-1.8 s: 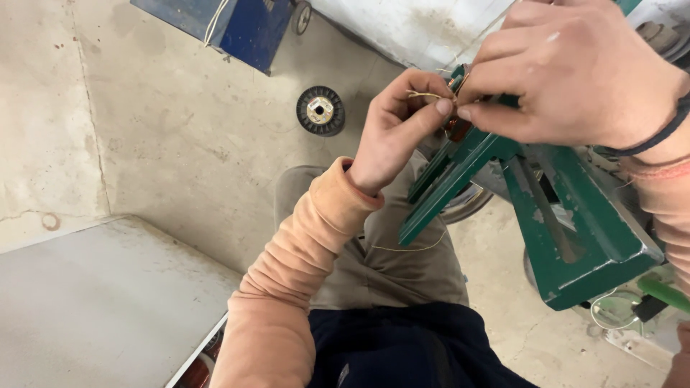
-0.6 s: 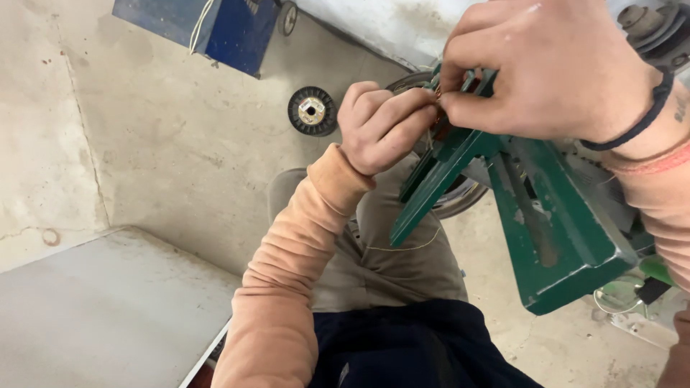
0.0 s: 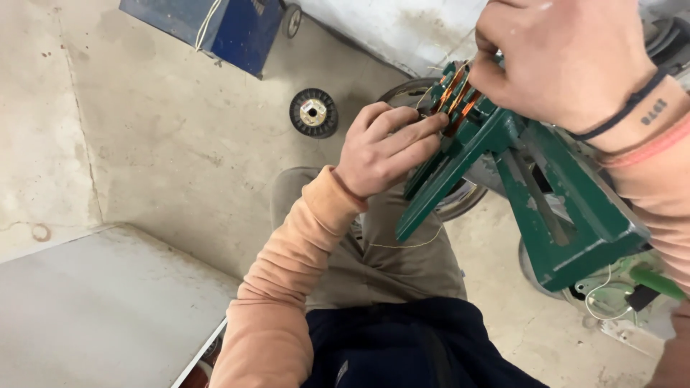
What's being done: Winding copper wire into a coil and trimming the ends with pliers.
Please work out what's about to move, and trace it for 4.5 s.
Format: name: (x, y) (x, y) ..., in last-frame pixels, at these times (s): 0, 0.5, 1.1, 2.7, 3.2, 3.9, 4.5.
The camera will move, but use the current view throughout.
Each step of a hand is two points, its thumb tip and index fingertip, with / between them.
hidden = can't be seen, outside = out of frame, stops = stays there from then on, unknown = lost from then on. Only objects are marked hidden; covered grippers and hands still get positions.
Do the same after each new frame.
green coil winding frame with copper coils: (499, 127) (487, 154) (441, 187) stops
large green handwheel: hidden (589, 247) (582, 277) stops
thin yellow tie wire: (458, 92) hidden hidden (419, 120) stops
thin yellow tie wire: (412, 246) (404, 247) (411, 272) (420, 147) (421, 148) (419, 146) (428, 137)
left hand: (423, 144)/(435, 136) (368, 216)/(369, 209) (412, 287)/(417, 255) (403, 148)/(398, 141) (402, 148)/(396, 143) (403, 145)/(397, 139) (413, 142)/(411, 132)
right hand: (491, 56)/(503, 54) (584, 254)/(593, 251) (423, 265)/(427, 261) unknown

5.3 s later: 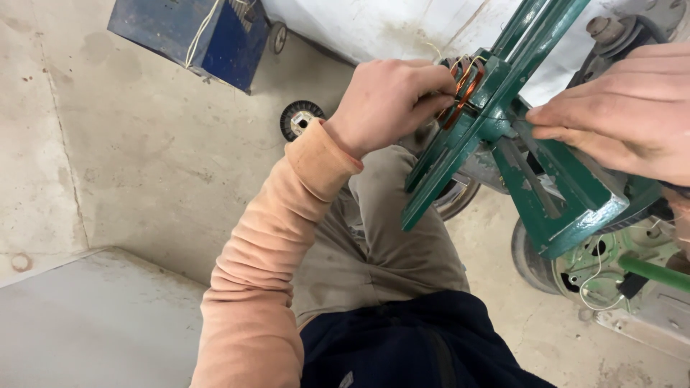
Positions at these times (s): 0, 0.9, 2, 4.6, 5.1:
thin yellow tie wire: (466, 84) (471, 74) (472, 69) (427, 97) (442, 97)
left hand: (450, 102)/(448, 94) (456, 104)/(462, 89) (457, 109)/(466, 103) (415, 104)/(406, 98) (397, 119)/(394, 112)
right hand: (545, 143)/(536, 116) (544, 149)/(541, 121) (573, 146)/(577, 120) unknown

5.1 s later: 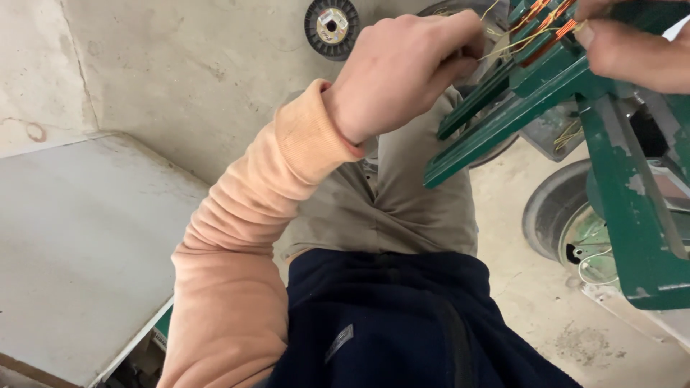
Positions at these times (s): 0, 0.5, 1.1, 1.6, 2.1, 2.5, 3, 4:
thin yellow tie wire: (523, 41) (570, 29) (545, 64) (515, 67) (519, 50) (514, 66) (519, 58) (550, 63)
left hand: (470, 60)/(471, 49) (520, 42)/(540, 55) (528, 74)/(536, 49) (511, 84)/(518, 68) (512, 60)/(521, 38) (485, 81)/(519, 61) (484, 77)/(506, 77) (517, 60)/(528, 6)
right hand: (581, 31)/(585, 24) (638, 61)/(633, 42) (559, 66)/(555, 44) (565, 47)/(545, 12) (556, 70)/(562, 52) (552, 67)/(536, 29) (548, 65)/(550, 41) (587, 66)/(602, 46)

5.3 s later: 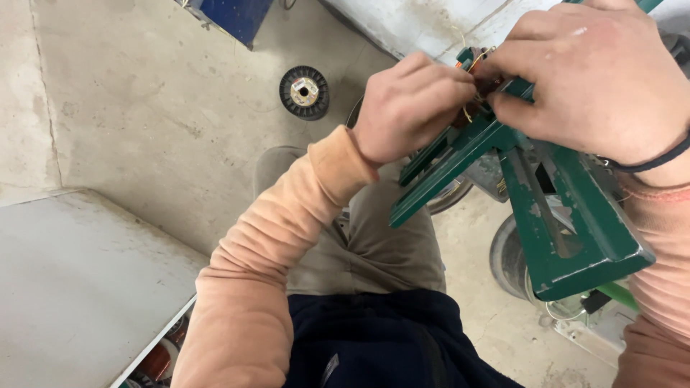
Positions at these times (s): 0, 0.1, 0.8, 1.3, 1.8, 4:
green coil winding frame with copper coils: (501, 135) (501, 135) (501, 135) (501, 135) (453, 94) (442, 195)
large green handwheel: hidden hidden hidden hidden (590, 192) (587, 285)
thin yellow tie wire: (470, 108) (471, 112) (499, 93) (493, 98) hidden (396, 156)
left hand: (459, 101)/(468, 92) (456, 107)/(473, 94) (457, 115)/(471, 113) (436, 154)/(451, 147) (349, 222)/(371, 208) (339, 210)/(345, 210)
right hand: (497, 105)/(494, 78) (498, 103)/(490, 72) (509, 95)/(521, 81) (543, 55)/(554, 45) (590, 311)/(584, 307) (531, 232)/(583, 204)

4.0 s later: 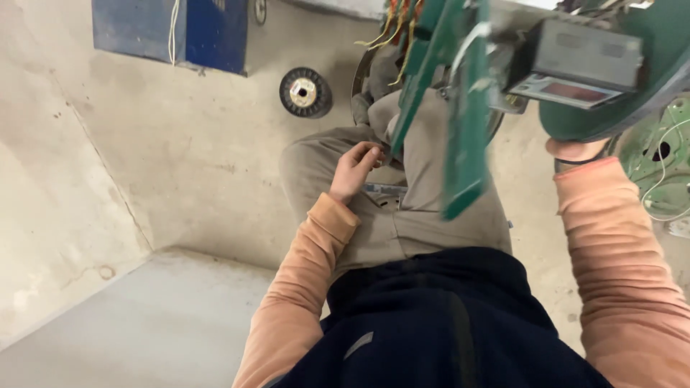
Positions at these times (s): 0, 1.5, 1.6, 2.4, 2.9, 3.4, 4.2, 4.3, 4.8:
green coil winding frame with copper coils: (447, 65) (431, 13) (434, 7) (387, 16) outside outside (382, 20) (373, 18) (332, 44)
large green handwheel: (636, 70) (594, 11) (602, 3) (581, 16) stops
red and black pliers: hidden hidden hidden hidden (591, 14) (531, 80) (427, 192) stops
thin yellow tie wire: (403, 63) (403, 63) (403, 63) (403, 63) (403, 63) (403, 63) (403, 63) (403, 63) (347, 62)
left hand: (376, 150)/(382, 150) (370, 70)/(369, 54) (366, 85)/(359, 61) (361, 50)/(359, 25) (329, 82)/(338, 74) (352, 68)/(307, 11) (365, 75)/(351, 44) (366, 78)/(355, 48) (346, 85)/(357, 79)
right hand: (554, 55)/outside (543, 114)/(549, 71) (545, 113)/(552, 68) (643, 41)/(636, 33) (588, 19)/(588, 11) unknown

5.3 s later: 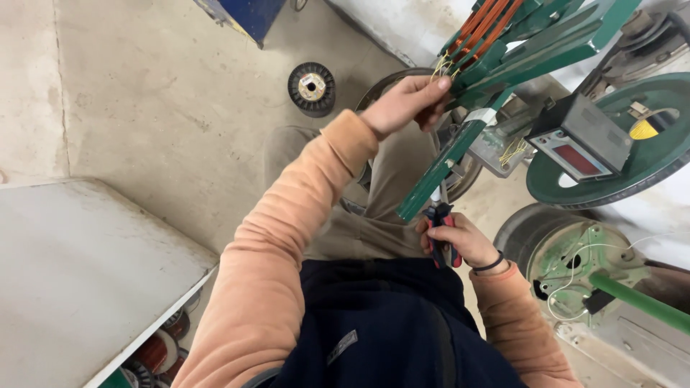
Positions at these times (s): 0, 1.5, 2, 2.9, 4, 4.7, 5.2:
red and black pliers: (440, 224) (429, 122) (431, 123) (423, 122) (421, 117) (413, 114) (412, 112)
thin yellow tie wire: (444, 66) (450, 69) (444, 70) (439, 68) (434, 70) (426, 69) (429, 67)
thin yellow tie wire: (452, 74) (447, 82) (442, 83) (437, 77) (432, 82) (421, 83) (422, 81)
left hand: (443, 86)/(441, 110) (431, 83)/(424, 111) (425, 85)/(413, 110) (417, 77)/(409, 106) (415, 82)/(402, 109) (403, 77)/(388, 107) (402, 78)/(389, 108)
right hand: (432, 232)/(421, 231) (414, 151)/(410, 135) (419, 149)/(414, 135) (409, 150)/(401, 137) (412, 139)/(403, 128) (403, 134)/(391, 123) (403, 133)/(391, 117)

